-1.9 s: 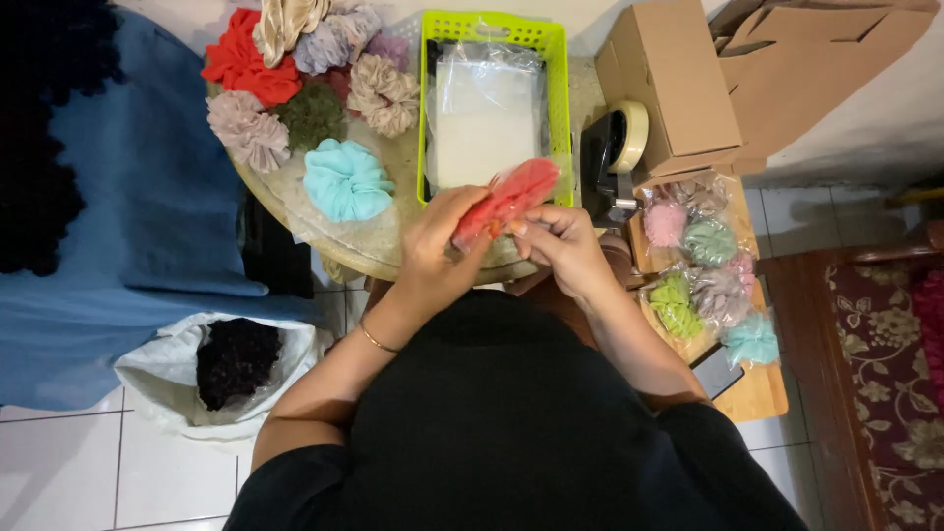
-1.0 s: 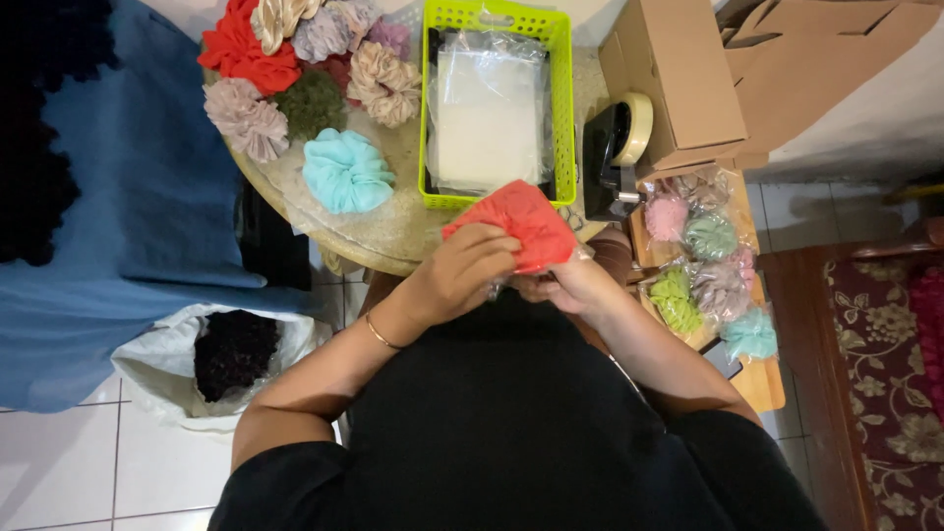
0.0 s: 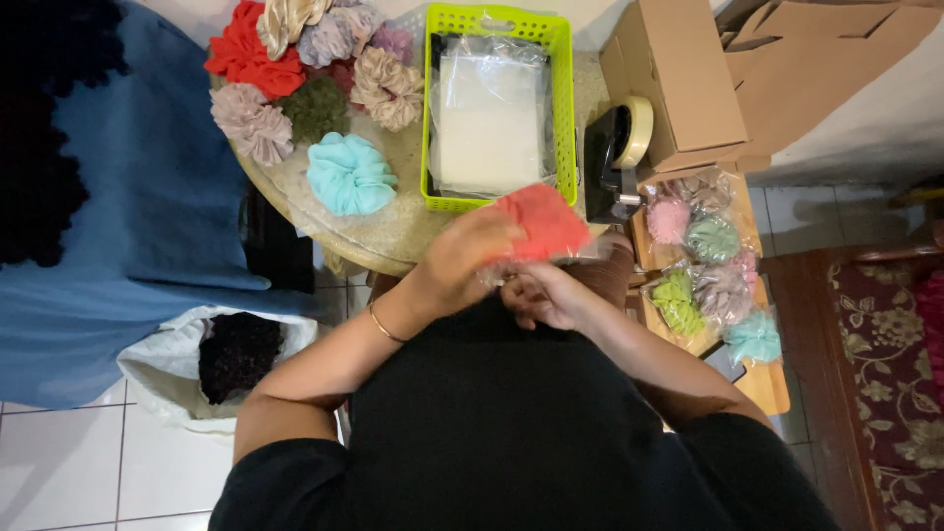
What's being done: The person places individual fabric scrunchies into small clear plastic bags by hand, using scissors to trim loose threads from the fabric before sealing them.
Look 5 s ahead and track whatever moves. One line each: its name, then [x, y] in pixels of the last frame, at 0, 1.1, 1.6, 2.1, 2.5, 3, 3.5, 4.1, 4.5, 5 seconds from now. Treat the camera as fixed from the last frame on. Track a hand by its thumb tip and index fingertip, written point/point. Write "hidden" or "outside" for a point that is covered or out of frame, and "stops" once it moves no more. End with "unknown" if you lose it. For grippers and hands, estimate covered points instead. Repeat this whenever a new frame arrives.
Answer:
red scrunchie in clear plastic bag: [538, 226] [499, 193] [506, 204] [473, 205] [459, 222] [460, 224] [514, 281] [810, 271] [723, 256] [719, 247]
left hand: [505, 262]/[517, 238] [488, 188]/[473, 151] [439, 141]/[474, 127] [466, 200]/[430, 152] [470, 206]/[453, 161] [478, 208]/[487, 176] [520, 226]/[548, 224] [469, 220]/[497, 216] [437, 220]/[460, 207] [414, 209]/[433, 193]
right hand: [520, 257]/[505, 284] [548, 206]/[637, 112] [546, 185]/[553, 168] [497, 270]/[500, 222] [458, 247]/[471, 159] [461, 248]/[467, 165] [536, 281]/[551, 200] [828, 288]/[858, 281] [738, 257]/[771, 255] [761, 257]/[795, 252]

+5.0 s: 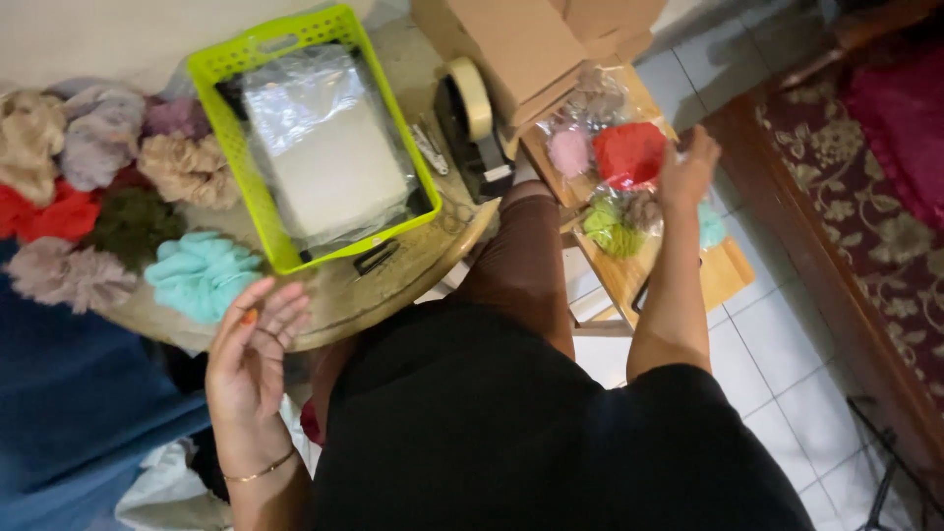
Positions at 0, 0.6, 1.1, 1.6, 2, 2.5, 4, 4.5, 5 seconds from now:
turquoise fabric scrunchie: [202, 276] [202, 276] [202, 276] [207, 266] [218, 282] [299, 308] [291, 281] [303, 287] [309, 287]
small black thread snips: [376, 257] [376, 257] [364, 257] [379, 245] [392, 234] [383, 238] [381, 266] [388, 256] [381, 266]
left hand: [249, 316]/[268, 279] [128, 383]/[95, 364] [98, 376]/[80, 364] [179, 296]/[101, 289] [180, 316]/[92, 291] [201, 390]/[179, 286] [273, 342]/[187, 281] [267, 339]/[203, 273] [268, 341]/[224, 274]
right hand: [666, 143]/[697, 125] [434, 216]/[446, 224] [330, 304]/[314, 274] [334, 296]/[335, 290] [330, 295]/[308, 275] [264, 302]/[259, 291] [299, 338]/[272, 325] [319, 320]/[294, 307] [318, 332]/[290, 320]

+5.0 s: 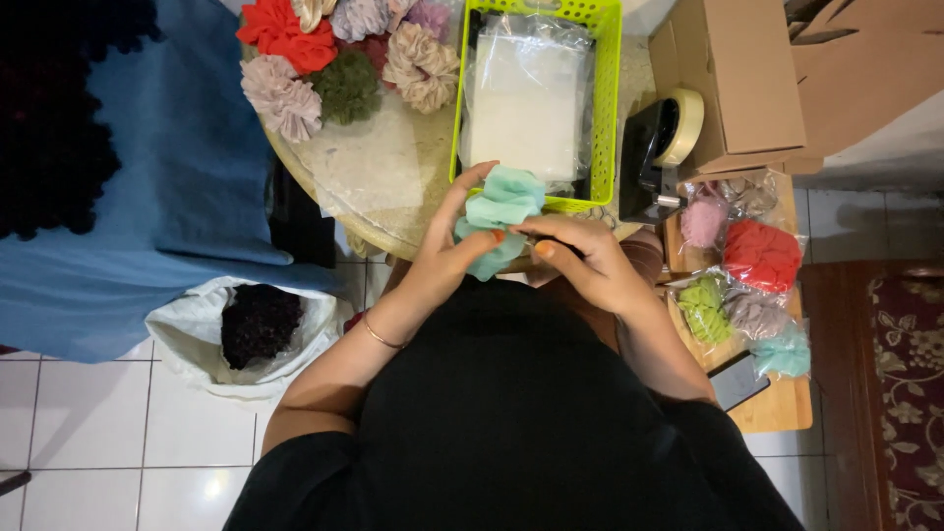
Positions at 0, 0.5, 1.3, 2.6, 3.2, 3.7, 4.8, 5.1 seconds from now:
turquoise fabric scrunchie: [500, 215] [501, 207] stops
left hand: [494, 230]/[487, 162] [506, 254]/[492, 157] [484, 239]/[488, 152] [510, 244]/[496, 152] [503, 229]/[492, 147] [505, 218]/[487, 135] [512, 229]/[503, 139] [502, 225]/[497, 144]
right hand: [539, 245]/[516, 225] [536, 247]/[504, 230] [521, 240]/[496, 223] [542, 240]/[512, 222] [544, 237]/[520, 222] [540, 242]/[514, 222] [545, 231]/[523, 211] [563, 233]/[541, 221]

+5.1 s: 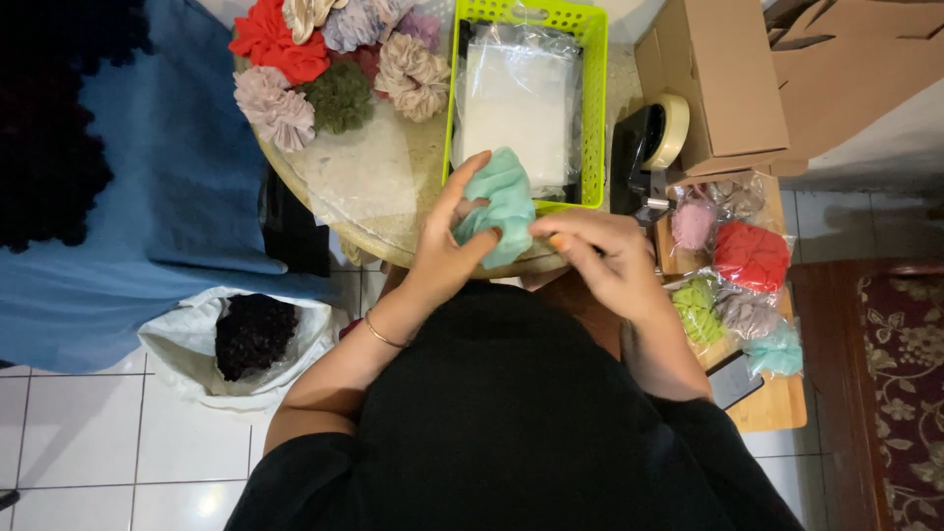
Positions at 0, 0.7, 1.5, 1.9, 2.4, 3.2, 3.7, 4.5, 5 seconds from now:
small black thread snips: [546, 237] [544, 245] [553, 234] [538, 250] [531, 240] [527, 235] [542, 241] [534, 239] [529, 242]
left hand: [495, 229]/[488, 150] [499, 230]/[489, 146] [508, 230]/[467, 135] [485, 214]/[475, 144] [494, 232]/[483, 145] [507, 244]/[489, 146] [497, 219]/[477, 139] [495, 228]/[479, 148] [486, 219]/[474, 147]
right hand: [555, 235]/[533, 224] [534, 255]/[507, 220] [552, 242]/[527, 218] [534, 255]/[508, 235] [531, 248]/[503, 228] [530, 240]/[507, 223] [538, 248]/[520, 226] [532, 243]/[507, 220] [531, 243]/[500, 224]

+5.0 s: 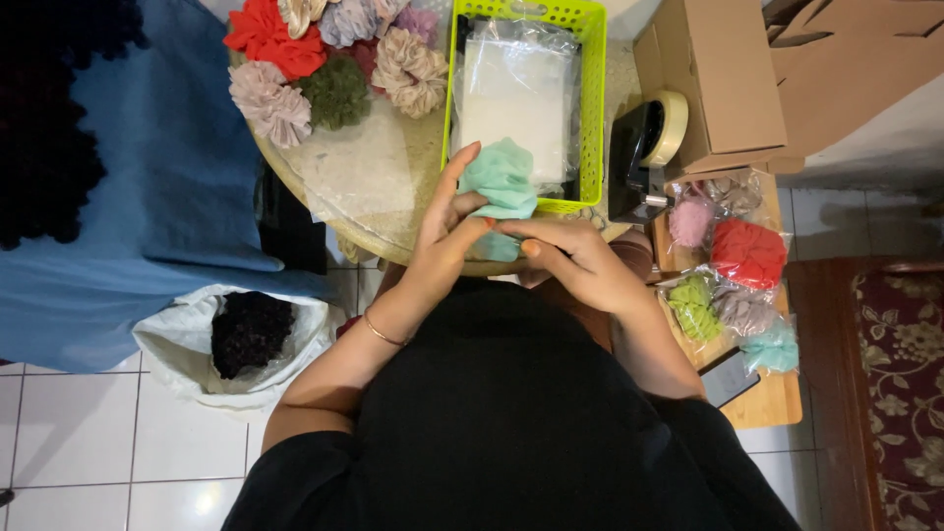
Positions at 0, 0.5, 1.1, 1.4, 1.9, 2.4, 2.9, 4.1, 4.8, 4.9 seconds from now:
small black thread snips: [528, 239] [539, 240] [531, 233] [549, 229] [560, 238] [536, 226] [533, 229] [545, 228] [552, 241] [550, 245]
left hand: [485, 216]/[473, 143] [495, 223]/[482, 139] [503, 233]/[487, 147] [500, 230]/[484, 143] [486, 208]/[482, 141] [496, 230]/[492, 147] [504, 229]/[499, 144] [499, 240]/[503, 152] [501, 234]/[495, 148] [503, 222]/[496, 140]
right hand: [530, 240]/[499, 221] [547, 240]/[522, 229] [534, 239]/[509, 218] [554, 233]/[531, 212] [555, 242]/[533, 215] [548, 234]/[514, 209] [530, 234]/[508, 210] [541, 232]/[518, 209] [535, 244]/[517, 218] [533, 253]/[514, 229]

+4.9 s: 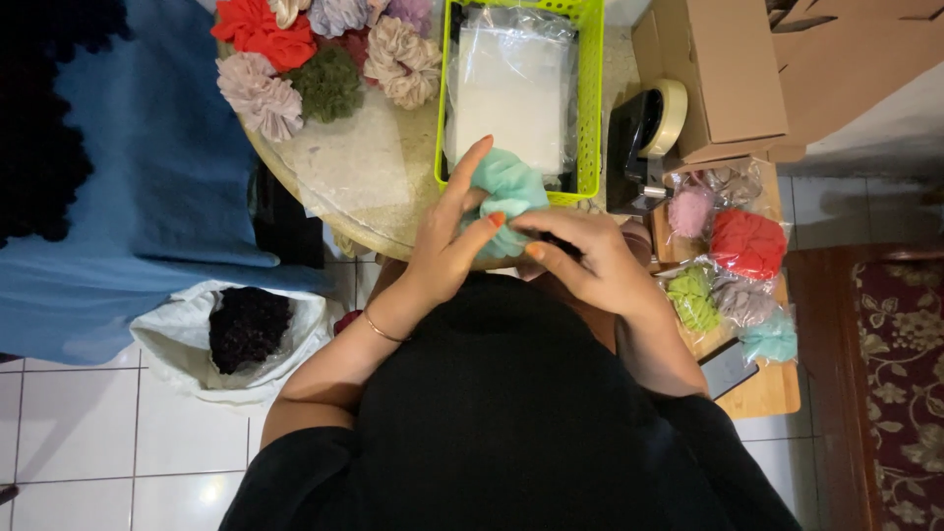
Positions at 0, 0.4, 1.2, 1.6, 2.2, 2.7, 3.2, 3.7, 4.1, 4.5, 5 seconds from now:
small black thread snips: [547, 239] [539, 234] [550, 238] [549, 233] [546, 224] [536, 238] [535, 227] [569, 236] [582, 230] [548, 255] [558, 240]
left hand: [499, 216]/[491, 131] [502, 228]/[496, 142] [512, 238]/[499, 138] [503, 232]/[494, 140] [490, 226]/[473, 134] [511, 232]/[495, 137] [489, 238]/[492, 141] [493, 234]/[490, 141] [499, 206]/[484, 134] [489, 214]/[488, 135] [488, 223]/[497, 143]
right hand: [530, 246]/[510, 223] [551, 230]/[515, 218] [540, 241]/[516, 216] [544, 240]/[516, 222] [547, 235]/[526, 207] [546, 237]/[512, 225] [539, 229]/[514, 211] [547, 235]/[528, 197] [566, 234]/[546, 205] [536, 260]/[513, 233] [546, 243]/[523, 211]

